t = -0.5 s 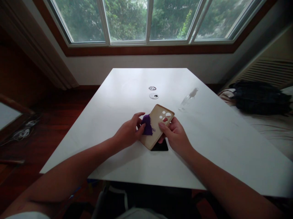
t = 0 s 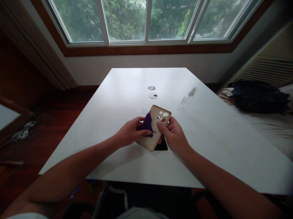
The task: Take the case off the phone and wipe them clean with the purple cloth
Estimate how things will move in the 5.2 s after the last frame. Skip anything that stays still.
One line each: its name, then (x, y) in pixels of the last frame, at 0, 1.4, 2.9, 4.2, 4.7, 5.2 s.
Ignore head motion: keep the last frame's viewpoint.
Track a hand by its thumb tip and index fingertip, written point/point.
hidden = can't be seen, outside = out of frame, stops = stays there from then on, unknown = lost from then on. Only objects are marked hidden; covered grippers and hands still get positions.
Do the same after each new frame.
beige phone case: (154, 128) (148, 137) (148, 138) (156, 141) (152, 123) (153, 124)
purple cloth: (146, 125) (145, 119) (148, 121) (147, 124) (138, 112) (138, 115)
left hand: (152, 133)/(149, 121) (149, 126)/(143, 110) (146, 119)/(145, 120) (147, 127)/(146, 118) (139, 112)/(136, 106) (140, 114)/(138, 103)
right hand: (158, 123)/(162, 123) (152, 129)/(154, 126) (153, 128)/(153, 125) (153, 127)/(154, 122) (159, 120)/(159, 116) (161, 119)/(160, 117)

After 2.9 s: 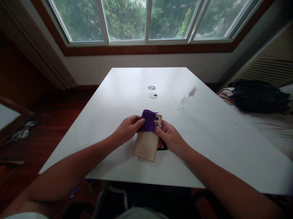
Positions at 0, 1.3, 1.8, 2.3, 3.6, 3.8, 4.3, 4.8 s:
beige phone case: (148, 137) (155, 141) (151, 123) (153, 124) (156, 122) (155, 122) (152, 126) (154, 123)
purple cloth: (148, 120) (146, 124) (138, 111) (138, 114) (146, 116) (143, 118) (138, 121) (140, 116)
left hand: (146, 119)/(145, 119) (147, 127)/(145, 118) (138, 111)/(135, 106) (140, 114)/(137, 103) (142, 122)/(147, 119) (139, 114)/(138, 109) (138, 110)/(140, 114) (137, 111)/(135, 106)
right hand: (152, 128)/(152, 125) (153, 127)/(154, 122) (158, 119)/(159, 115) (161, 119)/(160, 116) (164, 117)/(164, 115) (164, 117)/(163, 115) (160, 121)/(158, 119) (163, 119)/(161, 117)

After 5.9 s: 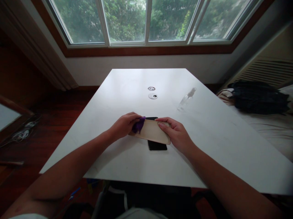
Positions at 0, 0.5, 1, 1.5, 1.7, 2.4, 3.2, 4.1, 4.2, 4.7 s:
beige phone case: (149, 131) (147, 131) (151, 126) (151, 127) (152, 126) (146, 126) (149, 128) (141, 129) stops
purple cloth: (138, 125) (142, 124) (148, 120) (150, 122) (150, 124) (143, 125) (147, 126) (142, 116) stops
left hand: (139, 119)/(145, 119) (141, 119)/(145, 114) (144, 127)/(146, 120) (142, 124)/(146, 125) (144, 127)/(146, 128) (140, 120)/(144, 118) (142, 123)/(148, 121) (138, 115)/(142, 108) (138, 115)/(141, 108) (136, 115)/(136, 105)
right hand: (158, 123)/(156, 122) (157, 124)/(156, 119) (160, 120)/(161, 115) (159, 120)/(160, 116) (159, 120)/(160, 115) (157, 122)/(158, 116) (159, 121)/(158, 114) (146, 139)/(147, 117) (147, 138)/(149, 116) (149, 139)/(151, 116)

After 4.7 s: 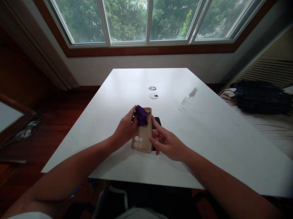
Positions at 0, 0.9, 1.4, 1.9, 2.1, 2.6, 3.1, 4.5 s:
beige phone case: (142, 130) (148, 129) (150, 130) (151, 131) (151, 132) (147, 135) (149, 130) (149, 127)
purple cloth: (141, 116) (136, 117) (137, 119) (138, 120) (138, 121) (137, 121) (137, 120) (133, 118)
left hand: (137, 116)/(137, 106) (133, 119)/(135, 108) (133, 121)/(137, 109) (134, 120)/(137, 108) (135, 119)/(137, 108) (133, 120)/(138, 109) (133, 121)/(136, 110) (142, 121)/(142, 119)
right hand: (150, 140)/(152, 116) (156, 127)/(153, 119) (159, 126)/(152, 120) (160, 127)/(153, 120) (159, 128)/(151, 122) (157, 130)/(149, 123) (160, 126)/(153, 120) (161, 133)/(154, 119)

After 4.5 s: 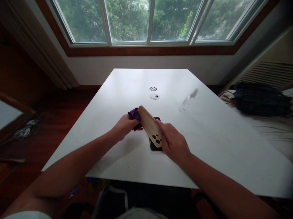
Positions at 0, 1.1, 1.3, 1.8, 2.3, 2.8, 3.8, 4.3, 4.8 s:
beige phone case: (151, 127) (149, 131) (151, 137) (153, 146) (148, 133) (141, 121) (142, 115) (141, 124) (133, 127)
purple cloth: (135, 117) (137, 123) (138, 125) (149, 124) (174, 114) (175, 111) (172, 116) (172, 120) (169, 120)
left hand: (143, 121)/(143, 119) (148, 120)/(152, 128) (148, 122)/(151, 135) (155, 137)/(158, 138) (151, 125)/(151, 119) (142, 115)/(140, 109) (134, 118)/(134, 109) (139, 112)/(140, 117) unknown
right hand: (162, 133)/(155, 119) (163, 123)/(162, 113) (155, 135)/(148, 131) (162, 125)/(160, 123) (175, 119)/(177, 115) (179, 116)/(183, 115) (175, 113)/(178, 110) (172, 114)/(178, 109) (172, 115)/(177, 109)

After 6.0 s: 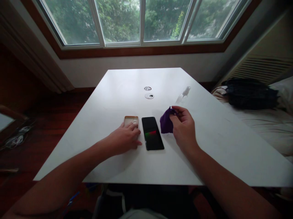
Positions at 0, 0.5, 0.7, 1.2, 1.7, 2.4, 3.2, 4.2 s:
purple cloth: (167, 120) (174, 114) (156, 122) (152, 128) (150, 127) (149, 129) (153, 128) (147, 119)
black smartphone: (152, 133) (152, 133) (152, 133) (152, 133) (152, 133) (152, 133) (152, 133) (148, 125)
left hand: (141, 143)/(140, 135) (155, 159)/(151, 134) (154, 154)/(152, 135) (153, 150)/(148, 139) (152, 151)/(156, 141) (151, 152)/(152, 139) (151, 154)/(153, 140) (156, 138)/(157, 131)
right hand: (170, 113)/(172, 107) (176, 108)/(181, 103) (158, 119)/(159, 113) (160, 121)/(158, 120) (157, 122)/(156, 117) (152, 121)/(153, 115) (156, 121)/(158, 108) (160, 111)/(161, 103)

